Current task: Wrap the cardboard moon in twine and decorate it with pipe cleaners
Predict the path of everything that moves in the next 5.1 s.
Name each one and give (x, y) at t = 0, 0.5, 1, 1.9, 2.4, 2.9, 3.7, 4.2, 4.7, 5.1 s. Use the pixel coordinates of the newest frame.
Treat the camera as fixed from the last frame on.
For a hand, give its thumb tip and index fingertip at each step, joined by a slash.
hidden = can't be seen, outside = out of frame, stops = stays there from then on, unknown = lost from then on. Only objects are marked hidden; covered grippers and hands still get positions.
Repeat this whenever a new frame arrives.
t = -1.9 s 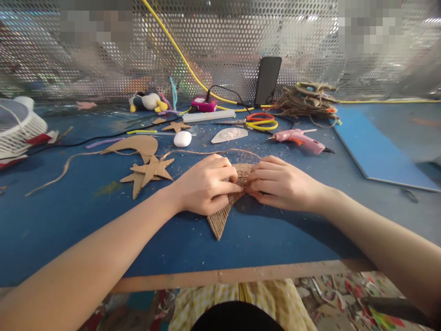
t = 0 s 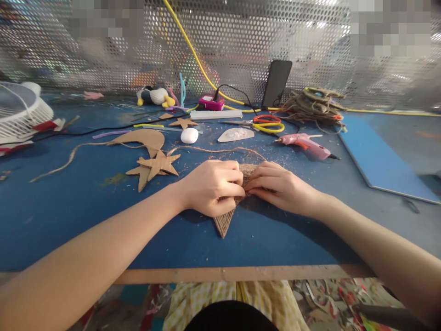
red and yellow scissors: (256, 124) (256, 124) (256, 124) (253, 122) (267, 111) (338, 194) (320, 198) (315, 198) (310, 199) (312, 187)
long strand of jute twine: (179, 147) (179, 147) (179, 146) (176, 146) (175, 148) (177, 146) (178, 147) (178, 147) (178, 147) (169, 129)
left hand: (235, 193)/(243, 200) (236, 197)/(247, 198) (245, 181)/(244, 181) (247, 189)/(244, 186) (247, 188)/(245, 184) (248, 188)/(246, 183) (246, 185)/(245, 181) (248, 187)/(246, 183) (249, 188)/(247, 182) (204, 139)/(202, 133)
right hand: (253, 192)/(248, 196) (252, 190)/(245, 192) (258, 184)/(251, 184) (261, 126)/(263, 120) (272, 119)/(277, 108) (332, 209)/(347, 195) (319, 210)/(331, 202) unknown

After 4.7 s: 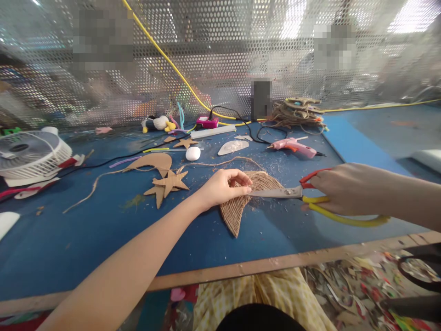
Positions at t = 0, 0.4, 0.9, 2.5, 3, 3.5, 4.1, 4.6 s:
twine-wrapped cardboard moon: (252, 185) (245, 185) (245, 185) (245, 185) (245, 185) (246, 185) (257, 176) (253, 176)
red and yellow scissors: (302, 192) (302, 182) (238, 135) (236, 126) (236, 128) stops
pink hot glue gun: (291, 146) (291, 146) (291, 146) (291, 146) (291, 146) (296, 138) (304, 122) (280, 143)
long strand of jute twine: (185, 165) (175, 150) (184, 161) stops
left hand: (252, 191)/(250, 187) (208, 156)/(206, 151) (235, 176)/(237, 177) (235, 173)/(237, 174) (234, 173)/(237, 175) (239, 178)/(234, 169) (253, 195)/(246, 167) (252, 195)/(245, 170)
right hand: (301, 202)/(317, 195) (301, 192)/(310, 177) (243, 141)/(247, 136) (251, 122)/(252, 125) unknown

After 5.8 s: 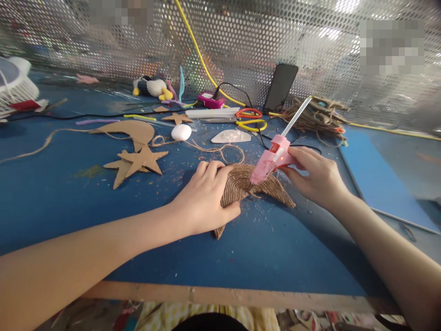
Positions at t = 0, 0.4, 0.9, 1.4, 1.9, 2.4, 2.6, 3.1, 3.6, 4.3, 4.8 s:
twine-wrapped cardboard moon: (239, 182) (239, 181) (241, 182) (249, 187) (249, 188) (247, 189) (247, 189) (247, 188) stops
pink hot glue gun: (275, 157) (285, 170) (297, 136) (297, 151) stops
left hand: (236, 201)/(232, 168) (235, 202)/(232, 169) (235, 204)/(231, 171) (235, 192)/(244, 193) (236, 199)/(250, 201) (234, 197)/(247, 196) (232, 198)/(243, 197) (236, 202)/(242, 206) (248, 209)/(246, 205) (244, 202)/(248, 206) (245, 199)/(247, 202)
right hand: (283, 167)/(279, 157) (288, 170)/(287, 161) (295, 152)/(311, 128) (271, 199)/(267, 195) (262, 208)/(259, 210) (257, 205)/(251, 207) (255, 206)/(249, 207) (257, 209)/(255, 207) (256, 206)/(255, 207) (258, 204)/(257, 205) (258, 203)/(259, 204)

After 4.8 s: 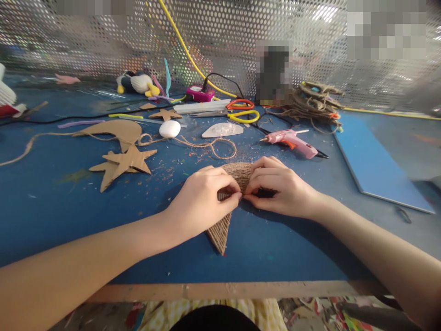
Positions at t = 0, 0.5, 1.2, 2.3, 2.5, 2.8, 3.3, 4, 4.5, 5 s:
left hand: (236, 194)/(238, 196) (238, 195)/(242, 197) (236, 193)/(240, 193) (228, 191)/(233, 178) (229, 191)/(233, 179) (234, 193)/(237, 196) (234, 198)/(238, 200) (233, 200)/(237, 203) (234, 212)/(234, 213) (230, 211)/(230, 215)
right hand: (249, 196)/(251, 198) (248, 196)/(248, 197) (250, 195)/(240, 196) (248, 195)/(239, 195) (248, 195)/(239, 195) (246, 196)/(242, 197) (247, 196)/(244, 194) (249, 194)/(246, 196) stops

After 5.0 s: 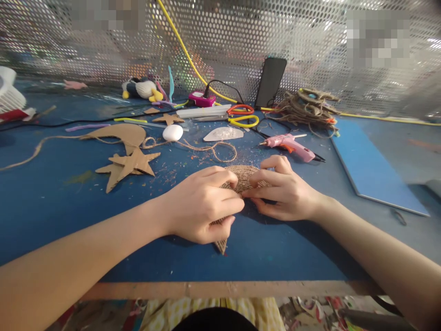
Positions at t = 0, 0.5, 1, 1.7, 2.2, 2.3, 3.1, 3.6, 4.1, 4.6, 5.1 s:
twine-wrapped cardboard moon: (242, 179) (243, 179) (245, 181) (241, 182) (234, 184) (216, 197) stops
long strand of jute twine: (161, 143) (161, 143) (161, 143) (161, 143) (161, 143) (161, 143) (161, 143) (161, 143) (161, 143) (156, 142) (177, 146)
left hand: (231, 212)/(231, 215) (233, 205)/(245, 201) (232, 210)/(248, 198) (233, 197)/(242, 196) (233, 178)/(230, 179) (230, 166)/(227, 171) (206, 129)/(207, 147) (219, 122)/(213, 130) (216, 124)/(223, 125) (216, 139)/(222, 144) (204, 140)/(213, 149)
right hand: (257, 197)/(246, 199) (259, 185)/(249, 191) unknown

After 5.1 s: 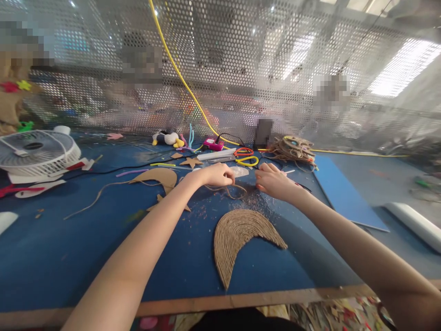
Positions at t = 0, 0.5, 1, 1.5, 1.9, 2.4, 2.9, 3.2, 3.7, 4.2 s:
long strand of jute twine: (210, 188) (208, 187) (217, 193) (209, 187) stops
left hand: (228, 182)/(234, 188) (229, 187)/(229, 195) (228, 187)/(230, 192) (224, 183)/(226, 187) (221, 177)/(223, 181) (222, 181)/(224, 184) (223, 180)/(225, 185) (230, 184)/(231, 189) (244, 184)/(244, 188) (243, 182)/(242, 186)
right hand: (258, 185)/(260, 188) (267, 180)/(266, 183) (268, 175)/(269, 179) (245, 164)/(245, 168) (232, 166)/(234, 170) (240, 167)/(230, 167) (269, 167)/(274, 169) (281, 183)/(288, 188) (285, 176)/(291, 173) (281, 181)/(285, 178)

